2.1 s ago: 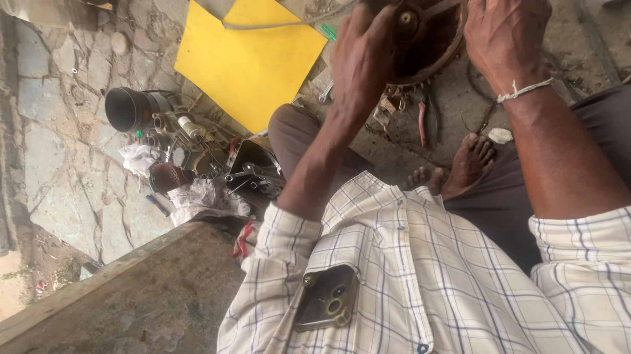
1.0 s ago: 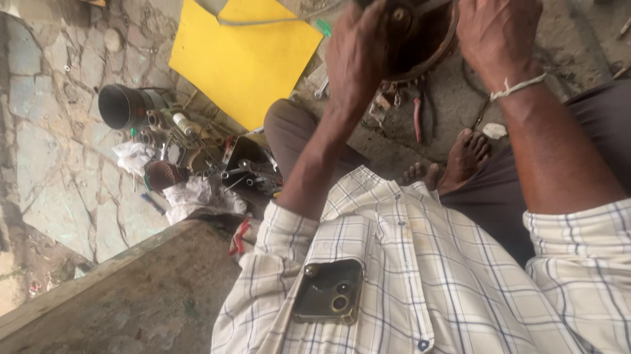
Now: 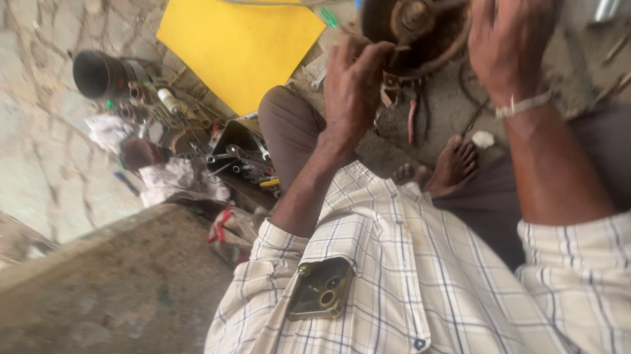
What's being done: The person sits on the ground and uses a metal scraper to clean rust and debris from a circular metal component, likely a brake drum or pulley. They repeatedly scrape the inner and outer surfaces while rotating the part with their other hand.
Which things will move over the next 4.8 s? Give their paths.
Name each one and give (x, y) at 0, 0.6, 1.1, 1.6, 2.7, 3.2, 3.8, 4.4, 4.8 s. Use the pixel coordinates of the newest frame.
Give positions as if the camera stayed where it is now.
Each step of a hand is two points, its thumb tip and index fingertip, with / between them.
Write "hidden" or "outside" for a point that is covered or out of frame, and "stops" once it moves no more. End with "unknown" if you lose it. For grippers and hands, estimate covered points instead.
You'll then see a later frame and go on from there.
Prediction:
rusty round motor pump housing: (416, 29) (402, 22) (402, 22) outside outside outside stops
small flat metal scraper: (397, 49) (417, 51) outside (477, 1) (453, 3) (471, 11) (474, 16) (463, 8) (470, 14)
left hand: (385, 65)/(392, 52) (418, 53)/(411, 36) (446, 33)/(400, 12) (448, 5)/outside (456, 21)/outside (463, 12)/outside (463, 11)/outside (465, 10)/outside (465, 9)/outside
right hand: (487, 14)/(492, 5) (419, 78)/(416, 59) (532, 16)/outside (491, 16)/outside (485, 23)/(478, 8) (480, 21)/(472, 1) (489, 18)/(477, 4) (490, 19)/(475, 4) (489, 23)/(481, 2)

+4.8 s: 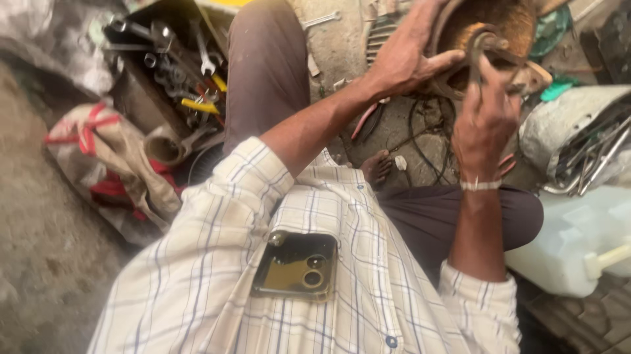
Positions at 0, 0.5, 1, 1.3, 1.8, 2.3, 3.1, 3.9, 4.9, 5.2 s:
rusty round motor pump housing: (478, 41) (482, 39) (477, 41) (478, 41) (484, 42) (478, 41) (475, 51) (478, 67) (476, 74) (470, 71)
small flat metal scraper: (474, 63) (483, 45) (474, 62) (476, 52) (484, 54) (475, 54) (474, 74) (475, 77) (470, 85) (466, 76)
left hand: (465, 55)/outside (465, 55)/outside (463, 51)/outside (464, 54)/outside (464, 53)/(450, 3) (464, 53)/outside (457, 61)/(446, 2) (456, 77)/(442, 2) (455, 86)/(444, 15) (454, 87)/(443, 20)
right hand: (479, 80)/(490, 60) (476, 76)/(487, 60) (478, 72)/(491, 49) (479, 72)/(491, 49) (478, 74)/(492, 50) (477, 74)/(491, 50) (490, 87)/(489, 77) (487, 86)/(484, 78) (475, 86)/(477, 74) (479, 87)/(478, 78)

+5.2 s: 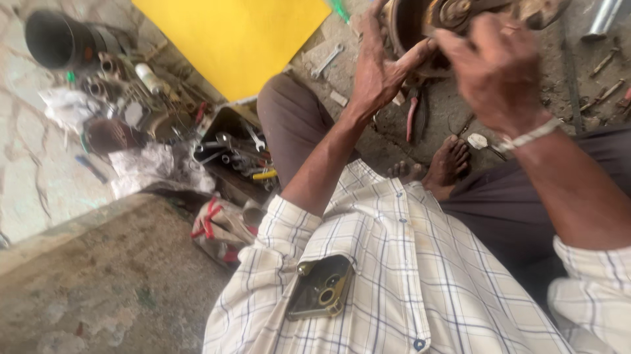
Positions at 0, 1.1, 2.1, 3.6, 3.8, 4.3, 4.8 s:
rusty round motor pump housing: (444, 22) (437, 2) (433, 5) (428, 5) (435, 6) (431, 12) (413, 33)
small flat metal scraper: (434, 33) (446, 11) hidden (432, 9) (457, 10) (454, 23) hidden
left hand: (435, 47)/outside (435, 48)/outside (442, 45)/outside (435, 52)/outside (434, 45)/outside (418, 57)/outside (399, 60)/outside
right hand: (456, 35)/(449, 27) (471, 19)/(460, 9) (472, 12)/(460, 0) (466, 20)/(450, 15) (481, 24)/(468, 18) (491, 36)/(478, 28) (443, 26)/(437, 23)

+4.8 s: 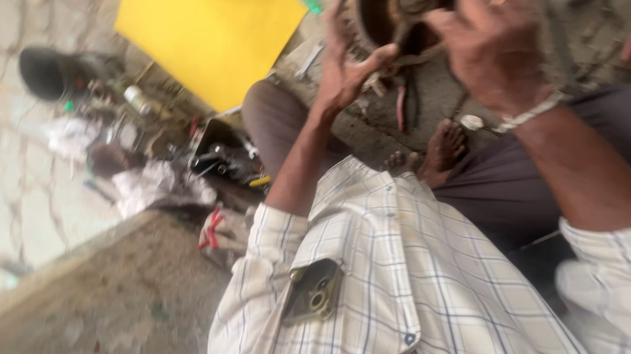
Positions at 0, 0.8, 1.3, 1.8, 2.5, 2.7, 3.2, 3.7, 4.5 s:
rusty round motor pump housing: (404, 22) (401, 23) (400, 10) (412, 4) (412, 4) (412, 4) (430, 28) (438, 22) (436, 10)
small flat metal scraper: hidden hidden hidden hidden (341, 23) (350, 43) hidden hidden (400, 6)
left hand: (394, 52)/outside (397, 57)/outside (389, 54)/(378, 11) (360, 49)/(346, 22) (349, 44)/(348, 32) (347, 57)/(348, 53) (375, 9)/outside (385, 24)/(391, 2) outside
right hand: (434, 11)/(428, 8) (415, 15)/(416, 10) unknown

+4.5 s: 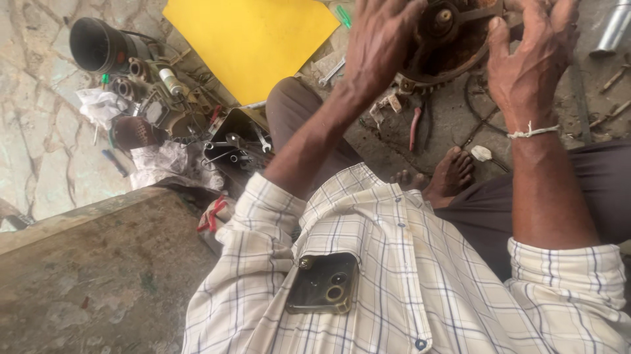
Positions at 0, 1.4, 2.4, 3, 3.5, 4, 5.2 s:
rusty round motor pump housing: (452, 34) (430, 14) (443, 41) (440, 32) (438, 13) (441, 9) (426, 13)
small flat metal scraper: (418, 29) (413, 5) hidden hidden hidden hidden (422, 3)
left hand: (414, 13)/outside (400, 31)/(407, 7) (392, 21)/(394, 22) (423, 24)/(431, 9) (421, 12)/outside (429, 1)/outside (412, 19)/(411, 15)
right hand: (499, 33)/(520, 5) (476, 17)/outside (510, 22)/outside (503, 14)/(520, 1) (503, 11)/outside (506, 10)/outside (506, 7)/outside

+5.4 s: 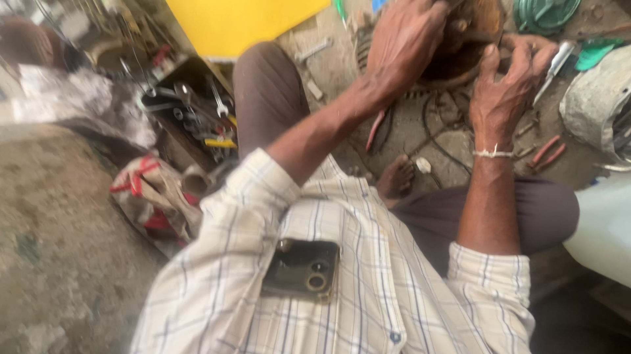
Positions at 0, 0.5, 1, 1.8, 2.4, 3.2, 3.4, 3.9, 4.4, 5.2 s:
rusty round motor pump housing: (459, 37) (460, 38) (451, 42) (446, 47) (430, 51) (439, 52) (439, 53) (440, 54) (442, 51) (448, 58)
small flat metal scraper: (452, 8) (456, 16) (428, 71) (492, 55) (455, 29) (479, 61) (463, 31) (472, 40) (466, 44) (475, 48)
left hand: (436, 29)/(432, 24) (433, 26)/(431, 25) (411, 83)/(416, 71) (432, 68)/(435, 31) (438, 80)/(405, 3) (439, 82)/(410, 3) (441, 85)/(413, 6) (440, 84)/(416, 6) stops
right hand: (491, 59)/(503, 54) (492, 60)/(504, 51) (500, 59)/(503, 56) (491, 65)/(495, 64) (482, 43)/(475, 29) (486, 52)/(480, 39) (487, 50)/(480, 41) (489, 57)/(485, 48) (481, 45)/(474, 37) (485, 48)/(482, 44)

